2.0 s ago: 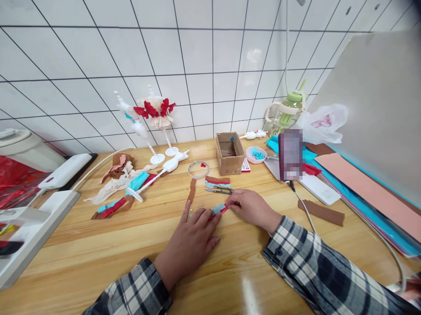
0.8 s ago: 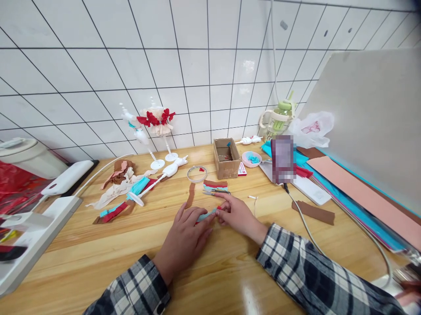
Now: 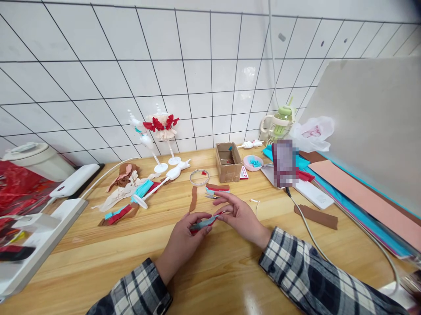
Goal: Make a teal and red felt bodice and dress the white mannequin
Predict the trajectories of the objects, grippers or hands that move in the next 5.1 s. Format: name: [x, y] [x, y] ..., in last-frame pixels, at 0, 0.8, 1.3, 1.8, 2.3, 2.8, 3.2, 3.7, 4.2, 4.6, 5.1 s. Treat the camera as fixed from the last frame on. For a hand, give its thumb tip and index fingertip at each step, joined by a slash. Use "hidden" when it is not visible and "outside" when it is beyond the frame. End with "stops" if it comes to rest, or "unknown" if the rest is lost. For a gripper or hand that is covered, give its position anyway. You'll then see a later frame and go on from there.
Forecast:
teal and red layered strip: [203, 224] [201, 226] [200, 230] [197, 228] [204, 224] [206, 214] [197, 213] [197, 218] stops
left hand: [210, 227]/[211, 220] [206, 220]/[204, 223] [206, 223]/[206, 220] [203, 224]/[199, 223] [191, 215]/[188, 207] [209, 231]/[210, 234] [203, 225]/[204, 225] [205, 228]/[208, 226] [204, 226]/[205, 228] stops
right hand: [218, 218]/[215, 194] [206, 220]/[209, 219] [205, 217]/[208, 218] [212, 216]/[204, 210] [206, 228]/[206, 208] [208, 218]/[213, 201] [211, 225]/[205, 222] [209, 228]/[205, 227] stops

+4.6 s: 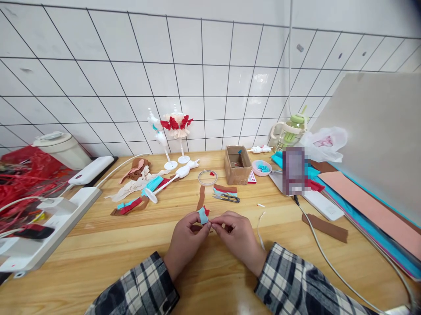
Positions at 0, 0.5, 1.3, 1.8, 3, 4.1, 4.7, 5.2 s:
teal and red layered strip: [203, 215] [204, 216] [206, 216] [210, 229] [194, 233] [209, 232] [212, 227] [216, 227]
white tape backing strip: hidden hidden hidden [218, 222] hidden [245, 209] hidden hidden
left hand: [211, 223]/[212, 225] [211, 225]/[212, 225] [213, 225]/[214, 227] [216, 241]/[214, 242] [187, 249]/[197, 247] [193, 230]/[194, 218] [211, 253]/[216, 234] [209, 251]/[215, 233]
right hand: [215, 225]/[209, 224] [215, 225]/[211, 225] [217, 225]/[214, 224] [222, 217]/[222, 220] [239, 161]/[235, 155] [214, 237]/[210, 228] [220, 228]/[215, 220] [227, 224]/[224, 213]

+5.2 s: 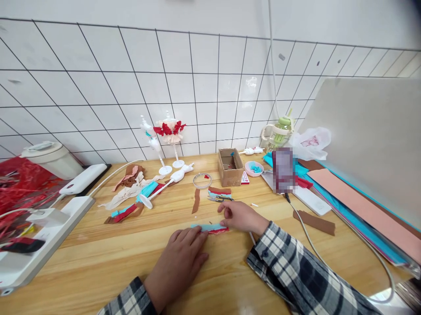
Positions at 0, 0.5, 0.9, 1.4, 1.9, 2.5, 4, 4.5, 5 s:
teal and red layered strip: [210, 228] [209, 229] [209, 229] [198, 234] [201, 231] [200, 232] [196, 222] [210, 208] [193, 221]
small brown strip: [196, 201] [198, 197] [194, 197] [197, 215] [202, 244] [200, 255] [208, 250] outside [204, 271]
left hand: [205, 253]/[210, 235] [196, 203]/[191, 205] [192, 200]/[191, 202] [195, 233]/[199, 234] [195, 232]/[193, 227] [193, 233]/[197, 233] [200, 226]/[203, 216] [203, 213]/[206, 198] [180, 216]/[184, 207]
right hand: [222, 225]/[219, 215] [220, 210]/[221, 205] [219, 201]/[220, 198] [201, 229]/[199, 223] [207, 229]/[207, 225] [201, 232]/[203, 223] [202, 248]/[206, 249] outside/[205, 313] [211, 263]/[208, 257]

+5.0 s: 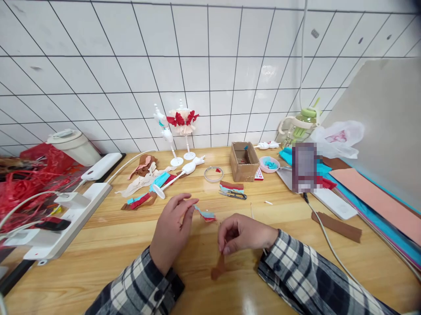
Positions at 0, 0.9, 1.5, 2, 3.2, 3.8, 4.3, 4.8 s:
teal and red layered strip: [206, 214] [201, 205] [208, 215] [211, 212] [210, 208] stops
small brown strip: [218, 266] [236, 240] hidden hidden [223, 223] [214, 207] [214, 210] [214, 211]
left hand: [193, 209]/[197, 199] [194, 204]/[192, 191] [197, 212]/[203, 201] [184, 197]/[192, 194] [223, 231]/[224, 233] [204, 212]/[202, 206] [203, 214]/[203, 206] [202, 215]/[201, 204]
right hand: [226, 260]/[222, 252] [238, 226]/[237, 226] [219, 221]/[214, 204] [231, 218]/[230, 222] [225, 217]/[224, 208] [224, 201]/[225, 202] [227, 204]/[228, 199] [226, 206]/[227, 200]

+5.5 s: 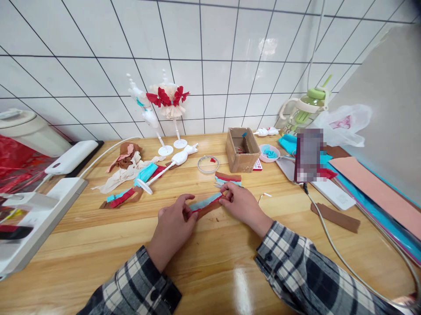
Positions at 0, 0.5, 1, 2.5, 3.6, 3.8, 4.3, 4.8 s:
teal and red layered strip: [205, 202] [205, 202] [205, 202] [205, 202] [205, 202] [205, 202] [205, 202] [197, 208]
small brown strip: [208, 208] [207, 208] [229, 236] [226, 248] [201, 211] stops
left hand: [195, 212]/[194, 200] [193, 211]/[193, 198] [188, 206]/[188, 198] [176, 204]/[174, 197] [190, 215]/[181, 225] [188, 215]/[180, 224] [187, 216]/[180, 219] [197, 220]/[195, 205]
right hand: [222, 201]/[222, 195] [220, 198]/[222, 192] [229, 229]/[222, 214] [219, 244]/[209, 229] [217, 205]/[215, 196] [218, 204]/[216, 196] [217, 203]/[217, 195] [214, 211]/[213, 207]

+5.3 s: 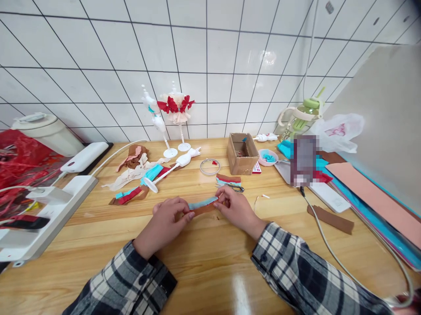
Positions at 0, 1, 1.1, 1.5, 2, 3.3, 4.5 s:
teal and red layered strip: [203, 203] [202, 203] [202, 204] [205, 203] [200, 203] [208, 206] [200, 220]
small brown strip: [204, 209] [202, 209] [203, 209] [207, 208] [202, 210] [209, 212] [203, 223]
left hand: [193, 213]/[190, 219] [188, 210]/[182, 201] [187, 211]/[181, 200] [192, 214]/[198, 210] [195, 212]/[189, 204] [201, 213]/[199, 212] [210, 223]/[206, 209]
right hand: [215, 204]/[217, 198] [216, 204]/[217, 193] [216, 203]/[219, 192] [220, 201]/[219, 191] [216, 202]/[216, 194] [221, 202]/[223, 185] [209, 216]/[208, 214]

